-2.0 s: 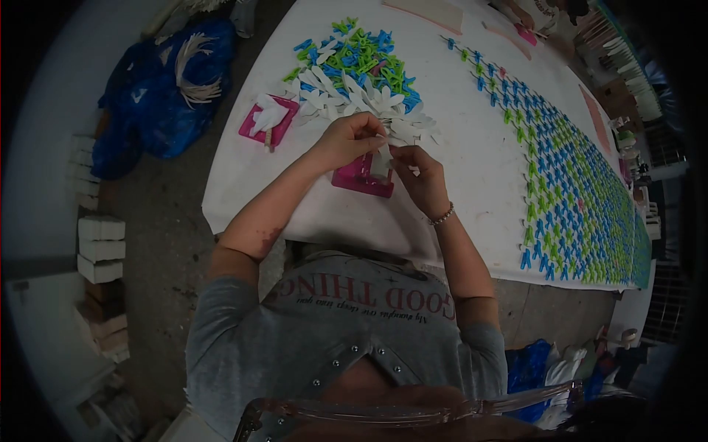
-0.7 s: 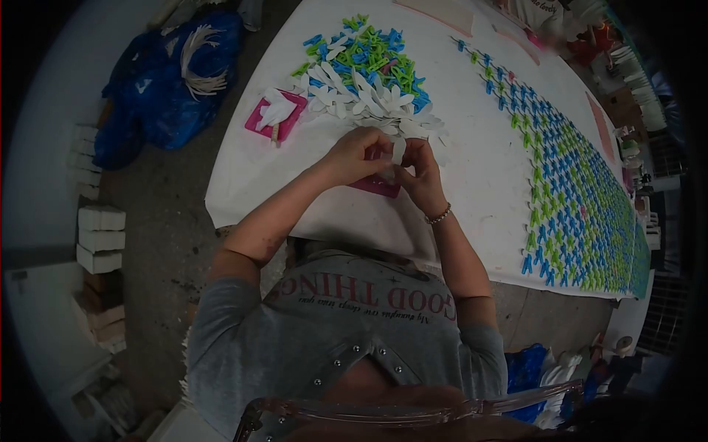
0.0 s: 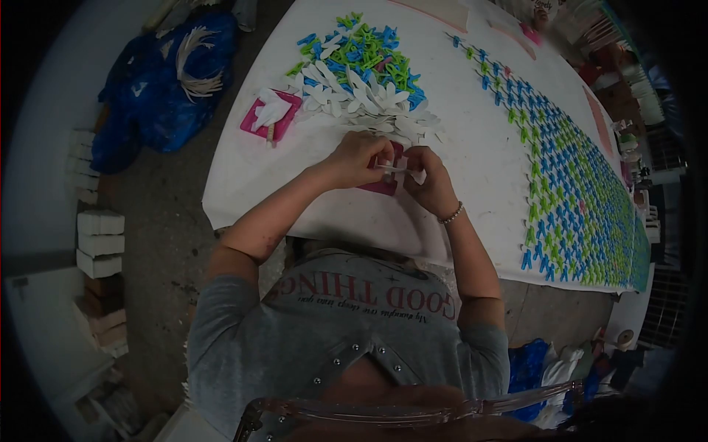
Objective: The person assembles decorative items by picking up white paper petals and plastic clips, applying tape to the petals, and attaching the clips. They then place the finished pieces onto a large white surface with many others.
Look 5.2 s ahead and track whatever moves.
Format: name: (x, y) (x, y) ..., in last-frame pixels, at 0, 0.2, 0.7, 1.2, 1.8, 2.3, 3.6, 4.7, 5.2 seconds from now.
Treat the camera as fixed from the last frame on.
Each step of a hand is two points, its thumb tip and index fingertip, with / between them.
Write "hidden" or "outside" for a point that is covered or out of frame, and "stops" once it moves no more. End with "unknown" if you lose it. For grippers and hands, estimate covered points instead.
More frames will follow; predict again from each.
white paper petal: (400, 170) (411, 166) (384, 133) (379, 133) (401, 152) (390, 153) (370, 149) hidden (368, 149)
blue plastic clip: hidden hidden (415, 95) (439, 92) (426, 170) (402, 160) (379, 148) hidden (378, 150)
wooden-handled pick tool: (271, 129) (271, 129) (271, 129) (271, 129) (271, 129) (271, 129) (293, 133) (289, 141) (238, 124)
left hand: (381, 169)/(383, 158) (392, 168)/(397, 160) (376, 153)/(375, 128) (370, 153)/(370, 130) (388, 170)/(391, 142) (372, 166)/(376, 133) (277, 136)/(283, 126) (272, 138)/(279, 133) (234, 126)/(237, 120)
right hand: (408, 178)/(408, 155) (419, 175)/(418, 150) (420, 100)/(419, 89) (439, 99)/(436, 89) (435, 183)/(439, 167) (418, 168)/(417, 152) (407, 149)/(396, 144) unknown

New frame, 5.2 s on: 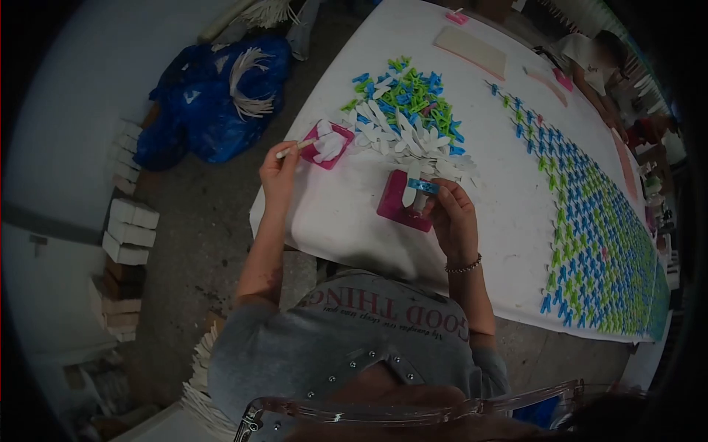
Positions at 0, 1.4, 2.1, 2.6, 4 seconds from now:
white paper petal: (412, 186) (468, 149) (506, 109) hidden hidden
blue plastic clip: (421, 186) (471, 153) (506, 112) stops
wooden-handled pick tool: (295, 148) (307, 159) stops
white paper petal: hidden hidden hidden (368, 155) (423, 196)
left hand: (293, 149)/(296, 144) (402, 172)/(394, 136) (381, 155)/(376, 147) (380, 154)/(376, 147) (413, 187)/(411, 182)
right hand: (442, 189)/(434, 183) (482, 163)/(481, 163) (509, 114)/(509, 116) (465, 128)/(465, 124) (432, 202)/(430, 192)

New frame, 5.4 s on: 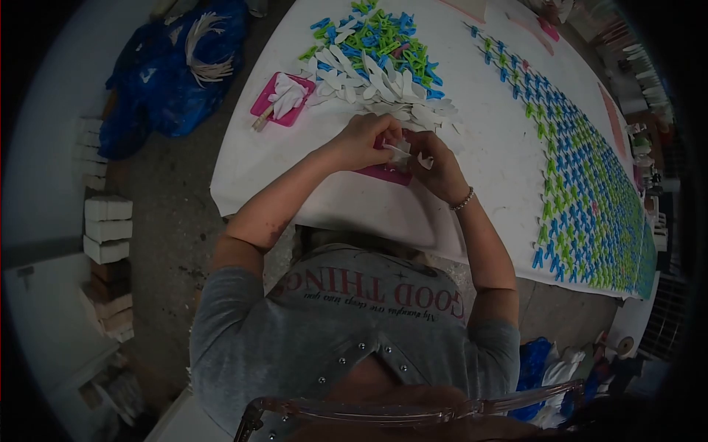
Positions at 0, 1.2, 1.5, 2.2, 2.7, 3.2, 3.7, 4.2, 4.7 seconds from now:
white paper petal: (405, 154) (386, 123) (398, 126) (417, 145) (464, 60) (474, 35) (472, 34) hidden hidden
blue plastic clip: (435, 94) (443, 82) (459, 127) (429, 157) (466, 69) (475, 37) (475, 40) stops
white paper petal: hidden hidden hidden hidden hidden (366, 91) (366, 91) (364, 92) (414, 107)
left hand: (390, 152)/(394, 137) (379, 135)/(382, 115) (391, 143)/(391, 118) (403, 162)/(405, 133) (370, 100)/(366, 76) (364, 93)/(362, 85) (362, 90)/(361, 84) (359, 91)/(358, 84) (398, 101)/(396, 92)
right hand: (413, 162)/(410, 139) (450, 93)/(447, 85) (467, 131)/(467, 119) (441, 169)/(440, 156) (470, 77)/(469, 77) (476, 43)/(476, 44) (462, 41)/(463, 42) (429, 108)/(430, 101) (428, 117)/(431, 109)

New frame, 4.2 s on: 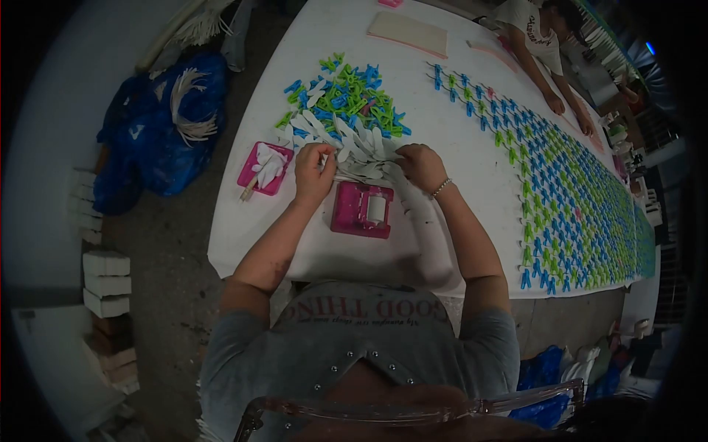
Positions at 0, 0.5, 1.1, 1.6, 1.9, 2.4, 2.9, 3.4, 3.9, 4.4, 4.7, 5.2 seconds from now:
white paper petal: (337, 157) (382, 168) (372, 199) (391, 213) (392, 201) (374, 201) (390, 214) (373, 185) (358, 187) (380, 202) (384, 208) (410, 204)
blue plastic clip: hidden hidden hidden hidden hidden hidden hidden hidden (424, 137) (411, 213) (401, 218) (423, 218)
left hand: (332, 157)/(330, 150) (368, 165)/(364, 155) (367, 193)/(369, 187) (372, 212)/(370, 206) (380, 213)/(377, 208) (371, 202)/(372, 185) (374, 215)/(374, 204) (370, 202)/(365, 182) (357, 204)/(356, 181) (374, 217)/(376, 190) (378, 223)/(380, 194) (377, 215)/(388, 181)
right hand: (399, 161)/(400, 154) (396, 175)/(399, 167) (382, 210)/(381, 199) (400, 217)/(395, 209) (398, 206)/(398, 186) (380, 213)/(381, 191) (400, 218)/(396, 198) (416, 146)/(411, 137) (417, 137)/(423, 136) (424, 221)/(428, 201) (414, 227)/(418, 207) (441, 217)/(438, 216)

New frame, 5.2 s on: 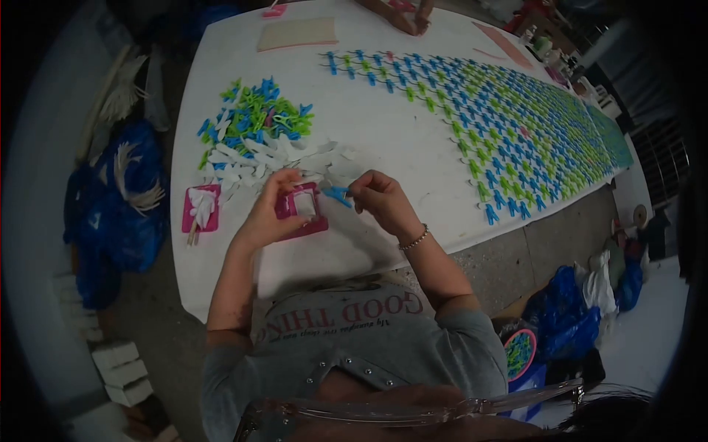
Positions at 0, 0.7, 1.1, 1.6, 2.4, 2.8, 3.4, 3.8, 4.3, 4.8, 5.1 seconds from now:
white paper petal: (325, 188) (434, 115) (432, 114) hidden hidden hidden hidden hidden hidden hidden hidden
blue plastic clip: (337, 196) (439, 121) stops
white paper petal: hidden hidden (250, 175) (280, 180) (293, 206) (314, 197) (296, 200) (312, 207) (292, 190) (272, 192) (288, 197)
green plastic clip: hidden hidden hidden hidden hidden hidden hidden hidden (310, 129) (308, 150) (311, 197)
left hand: (298, 210)/(293, 175) (252, 176)/(251, 166) (244, 170)/(244, 162) (259, 169)/(261, 164) (278, 203)/(275, 199) (302, 210)/(296, 206) (288, 203)/(282, 186) (298, 213)/(293, 202) (292, 205)/(281, 191) (277, 210)/(266, 192) (291, 217)/(279, 196)
right hand: (360, 188)/(358, 188) (444, 123)/(443, 123) (436, 116)/(437, 114) (303, 181)/(297, 175) (308, 204)/(301, 198) (319, 195)/(312, 185) (305, 208)/(297, 189) (324, 207)/(313, 192) (313, 130)/(318, 131) (322, 145)/(324, 137) (331, 196)/(336, 186)

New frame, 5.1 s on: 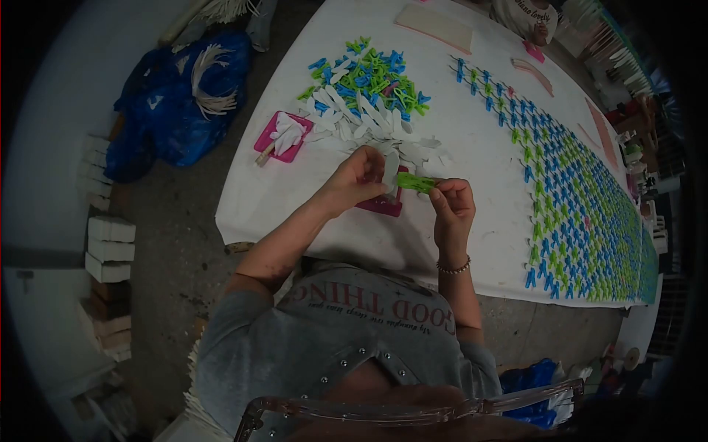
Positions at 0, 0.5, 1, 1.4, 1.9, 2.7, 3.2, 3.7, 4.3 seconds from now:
white paper petal: (391, 170) (398, 181) (507, 154) (516, 147) hidden hidden hidden hidden hidden
green plastic clip: (415, 182) (410, 193) (508, 159) (518, 152) stops
white paper petal: hidden hidden hidden hidden hidden (375, 146) (395, 172) (389, 184) (404, 170)
left hand: (384, 190)/(382, 164) (388, 199)/(390, 173) (353, 139)/(354, 120) (352, 137)/(354, 126) (329, 160)/(338, 147) (365, 152)/(367, 139) (394, 157)/(396, 153) (376, 174)/(374, 169) (392, 186)/(387, 180)
right hand: (432, 191)/(441, 185) (429, 191)/(429, 189) (510, 166)/(510, 167) (520, 156)/(520, 157) (446, 146)/(445, 143) (424, 160)/(426, 160) (408, 181)/(406, 173) (401, 189)/(397, 179) (402, 181)/(406, 158)

